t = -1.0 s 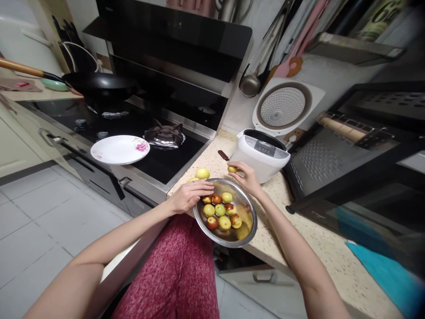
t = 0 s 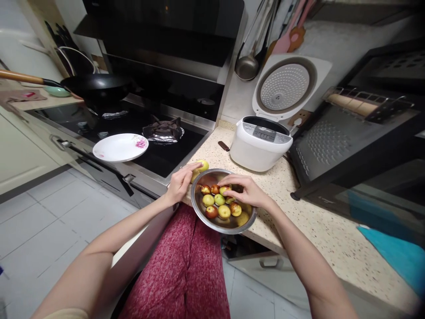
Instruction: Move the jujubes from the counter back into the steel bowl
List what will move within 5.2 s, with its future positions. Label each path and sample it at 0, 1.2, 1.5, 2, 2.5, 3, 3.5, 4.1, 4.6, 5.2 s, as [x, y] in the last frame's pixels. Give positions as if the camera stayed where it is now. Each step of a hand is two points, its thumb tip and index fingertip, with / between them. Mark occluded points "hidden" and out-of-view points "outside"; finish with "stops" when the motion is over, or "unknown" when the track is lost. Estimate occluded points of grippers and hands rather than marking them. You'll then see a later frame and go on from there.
small yellow-red jujube: [224, 190] [226, 190] [226, 190] [227, 189] [220, 181] [222, 179] hidden hidden hidden hidden
large pale yellow jujube: [195, 173] [204, 183] [206, 190] [209, 190] [215, 194] stops
large yellow-green jujube: [203, 166] [203, 166] [203, 166] [203, 166] [203, 166] [203, 166] [203, 165] [201, 160] [220, 183] [228, 183]
left hand: [191, 174]/[203, 166] [207, 192]/[209, 177] [213, 198]/[215, 186] [209, 199]/[211, 185] [209, 196]/[219, 191] [205, 192]/[217, 185] [204, 171]/[210, 161] [205, 167]/[206, 155] [222, 195]/[226, 169] [206, 199]/[223, 197]
right hand: [222, 193]/[216, 187] [223, 192]/[216, 189] [222, 192]/[216, 189] [221, 196]/[215, 186] [223, 185]/[217, 177] [226, 185]/[217, 182] [226, 184]/[217, 183] [229, 180]/[218, 173] [224, 189]/[214, 180] [232, 191]/[225, 177]

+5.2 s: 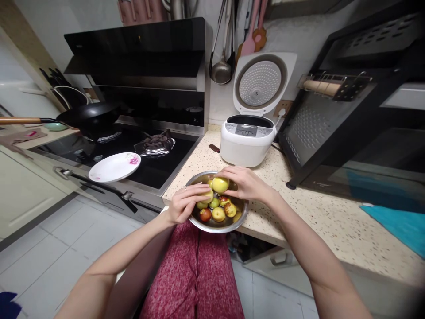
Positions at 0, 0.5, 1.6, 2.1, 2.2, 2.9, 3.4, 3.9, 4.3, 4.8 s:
steel bowl: [216, 202] [216, 202] [216, 192] [218, 179] [216, 175] [215, 170] [211, 164] [220, 161] [224, 163] [229, 169]
large pale yellow jujube: [207, 195] [205, 195] [200, 177] [200, 177] [200, 177] [200, 177] [200, 177] hidden hidden hidden
large yellow-green jujube: [220, 184] [219, 191] [211, 169] [211, 169] [211, 169] [211, 169] [211, 169] [204, 164] hidden hidden
left hand: [194, 203]/[212, 198] [187, 206]/[209, 196] [215, 220]/[224, 200] [212, 206]/[202, 166] [211, 202]/[201, 164] [217, 188]/[206, 157] [214, 182]/[199, 156] [213, 183]/[200, 157] [212, 182]/[201, 158] [216, 185]/[209, 159]
right hand: [222, 191]/[213, 179] [222, 204]/[212, 183] [229, 169]/[240, 182] [232, 162]/[242, 171] [232, 161]/[242, 170] [226, 154]/[234, 164] [221, 147]/[226, 155] [224, 142]/[229, 148] [227, 142]/[233, 149] [241, 152]/[247, 160]

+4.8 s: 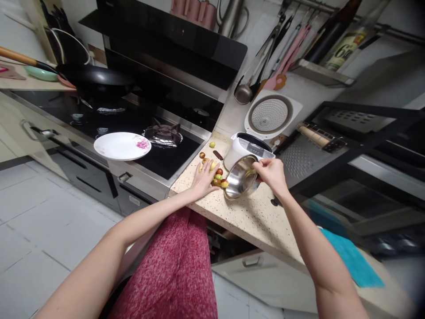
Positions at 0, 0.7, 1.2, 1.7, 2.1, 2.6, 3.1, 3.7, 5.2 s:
steel bowl: [242, 178] [243, 199] [224, 205] stops
yellow jujube with red patch: hidden hidden hidden [237, 179] [239, 186] [234, 183] [225, 199] [221, 195] [221, 195]
small olive-green jujube: hidden hidden [233, 177] [233, 177] [233, 177] [233, 177] [233, 177] [235, 177] [228, 191]
left hand: [218, 188]/[219, 164] [210, 175]/[213, 164] [211, 175]/[219, 175] [210, 183]/[219, 190] [208, 183]/[217, 192] [209, 182]/[217, 192] [210, 182]/[217, 193] [209, 188]/[215, 194] [209, 188]/[215, 195]
right hand: [256, 166]/[260, 175] [264, 190]/[273, 205] [241, 191]/[245, 200] [236, 178]/[234, 181] [240, 191]/[233, 186] [236, 189]/[233, 179] [228, 204]/[222, 198] [240, 180]/[233, 173] [230, 198]/[228, 191]

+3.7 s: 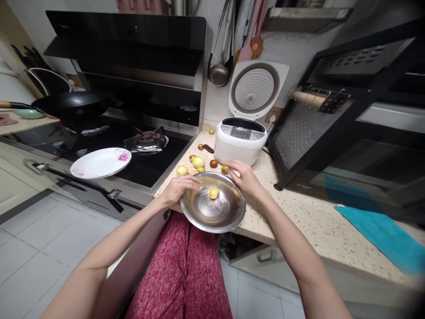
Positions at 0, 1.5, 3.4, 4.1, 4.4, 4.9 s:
steel bowl: [212, 202] [213, 202] [207, 191] [212, 200] [214, 202] [216, 201]
small olive-green jujube: [225, 169] [218, 186] hidden [221, 196] stops
green jujube: [211, 131] [211, 131] hidden [194, 146] [206, 175] [206, 193]
left hand: [184, 189]/[201, 193] [185, 189]/[201, 193] [203, 204]/[206, 197] [190, 188]/[202, 194] [189, 190]/[200, 196] [189, 193]/[201, 196]
right hand: [226, 171]/[218, 165] [217, 194]/[214, 187] unknown

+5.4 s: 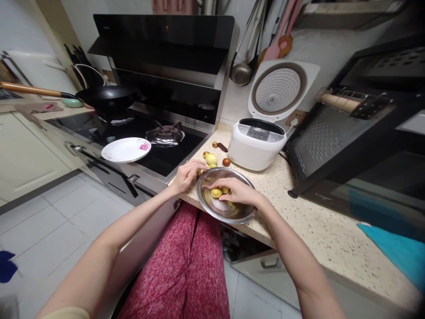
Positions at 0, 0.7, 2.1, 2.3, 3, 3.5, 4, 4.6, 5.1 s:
steel bowl: [227, 195] [227, 195] [228, 198] [228, 198] [229, 199] [228, 197] [218, 198] stops
mottled red jujube: hidden hidden [213, 186] [217, 196] [214, 199] [212, 201] [196, 198] [213, 203] [213, 203]
left hand: [197, 168]/[208, 171] [201, 181]/[207, 174] [207, 195]/[212, 184] [212, 201]/[219, 194] [212, 204]/[221, 205] [205, 201]/[217, 203] [195, 193]/[208, 201] [190, 191]/[207, 196] [190, 191]/[207, 194]
right hand: [219, 198]/[208, 190] [228, 177]/[220, 170] [229, 176]/[219, 169] [229, 176]/[219, 169] [229, 176]/[219, 169] [234, 165]/[227, 163] [231, 166]/[224, 155] [227, 167]/[221, 162] [228, 165]/[224, 157]

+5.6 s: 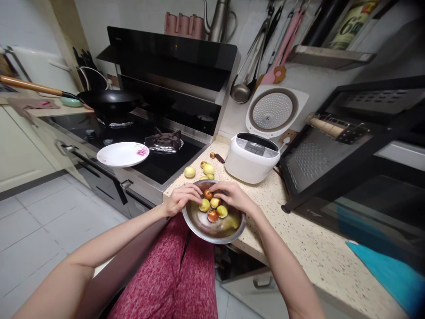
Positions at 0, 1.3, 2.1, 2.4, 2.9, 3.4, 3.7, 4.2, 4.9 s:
steel bowl: [214, 211] [224, 216] [223, 217] [224, 218] [223, 217] [224, 218] [221, 217] [214, 213] [205, 213]
dark red jujube: [209, 194] [211, 207] stops
yellow jujube: hidden hidden [198, 177] [201, 188] [205, 208] stops
left hand: [188, 200]/[203, 205] [202, 189]/[211, 178] [198, 182]/[202, 174] [197, 192]/[204, 185] [196, 193]/[207, 194] [195, 201]/[210, 200] [191, 200]/[206, 201] [185, 192]/[192, 203] [172, 189]/[181, 205]
right hand: [213, 194]/[207, 193] [223, 191]/[211, 184] [222, 191]/[210, 184] [223, 191]/[210, 183] [223, 191]/[210, 183] [222, 190]/[210, 183] [226, 176]/[220, 173] [221, 178]/[217, 176] [214, 186]/[206, 183]

